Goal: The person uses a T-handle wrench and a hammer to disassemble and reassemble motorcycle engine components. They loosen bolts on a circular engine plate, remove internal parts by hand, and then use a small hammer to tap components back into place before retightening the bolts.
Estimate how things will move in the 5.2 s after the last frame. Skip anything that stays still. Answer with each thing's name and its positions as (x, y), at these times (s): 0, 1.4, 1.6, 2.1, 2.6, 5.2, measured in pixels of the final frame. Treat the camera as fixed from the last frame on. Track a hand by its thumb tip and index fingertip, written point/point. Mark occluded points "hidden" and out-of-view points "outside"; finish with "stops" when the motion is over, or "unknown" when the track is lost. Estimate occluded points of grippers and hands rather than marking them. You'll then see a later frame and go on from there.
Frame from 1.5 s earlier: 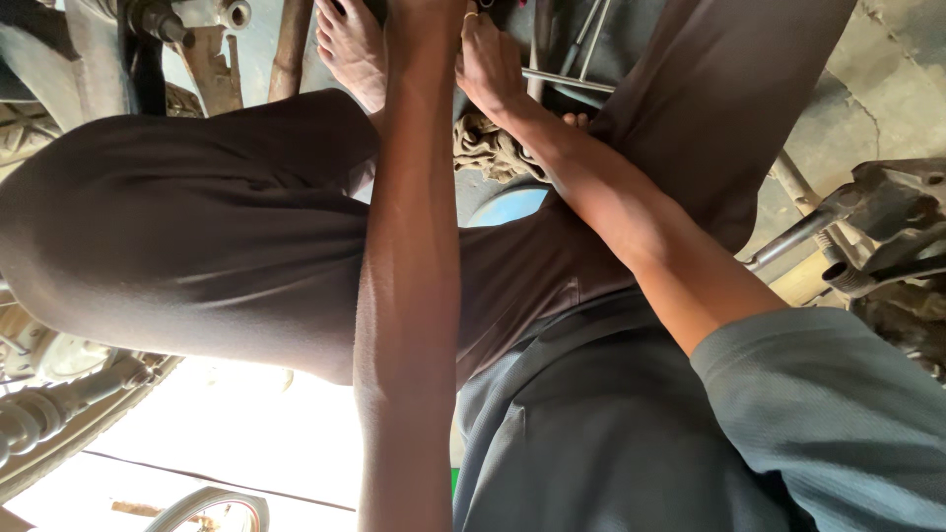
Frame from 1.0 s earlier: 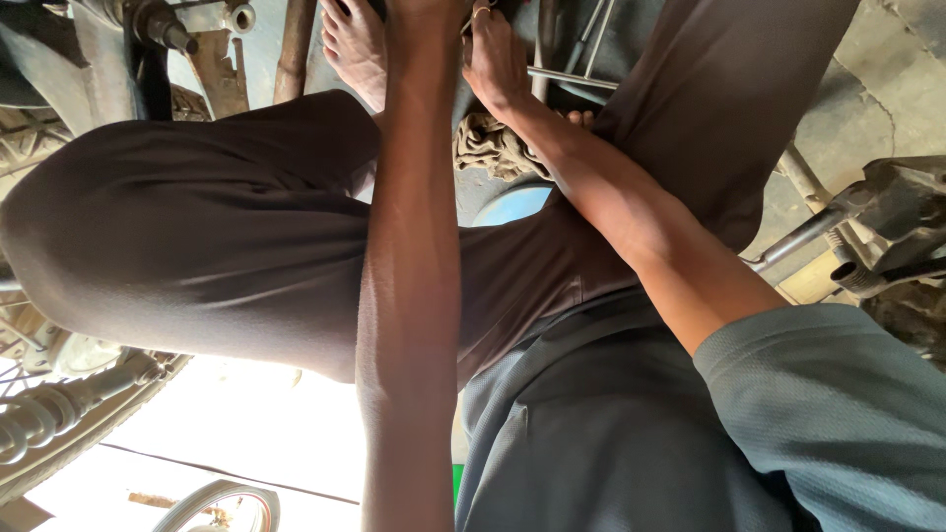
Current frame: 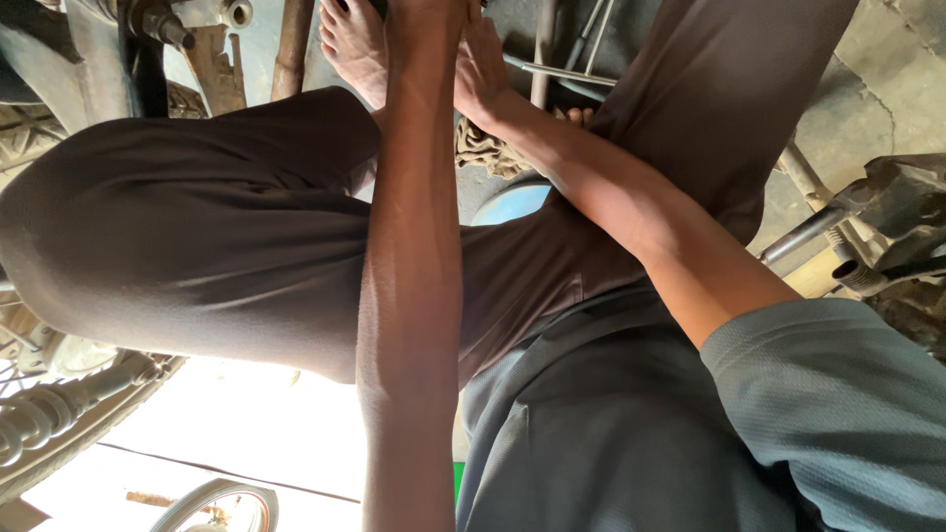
left hand: (414, 8)/(369, 5) outside outside outside outside outside
right hand: (429, 49)/(440, 15) (434, 50)/(431, 8) (430, 49)/(438, 1) (464, 99)/(453, 54) (474, 90)/(470, 47) (482, 88)/(475, 35)

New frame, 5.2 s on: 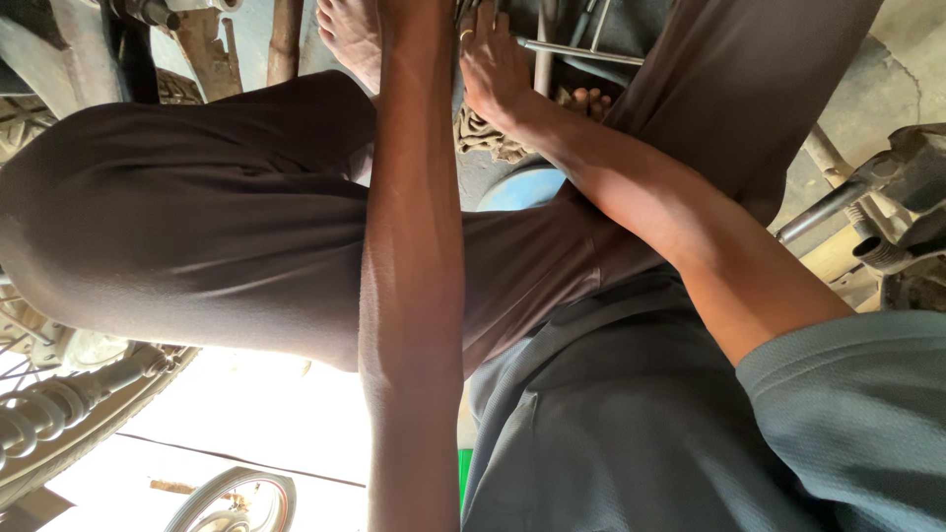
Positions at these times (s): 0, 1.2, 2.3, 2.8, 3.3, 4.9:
bunch of steel bolts: hidden hidden hidden (465, 6) (465, 6) (447, 41)
right hand: (486, 67)/(476, 11) (476, 80)/(474, 45) (429, 66)/(431, 31) (433, 81)/(421, 25) (444, 82)/(437, 39) (441, 108)/(442, 77)

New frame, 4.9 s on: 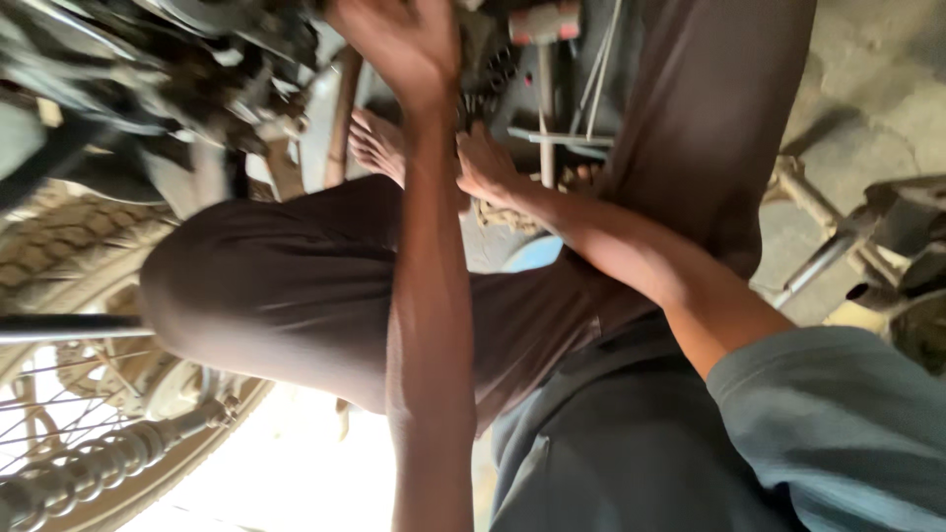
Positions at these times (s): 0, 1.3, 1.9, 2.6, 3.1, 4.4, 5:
right hand: (464, 170)/(464, 144) (465, 115)/(478, 117) (529, 95)/(543, 84) (529, 97)/(555, 83) (525, 91)/(547, 71) (518, 103)/(546, 77) (552, 73)/(570, 60)

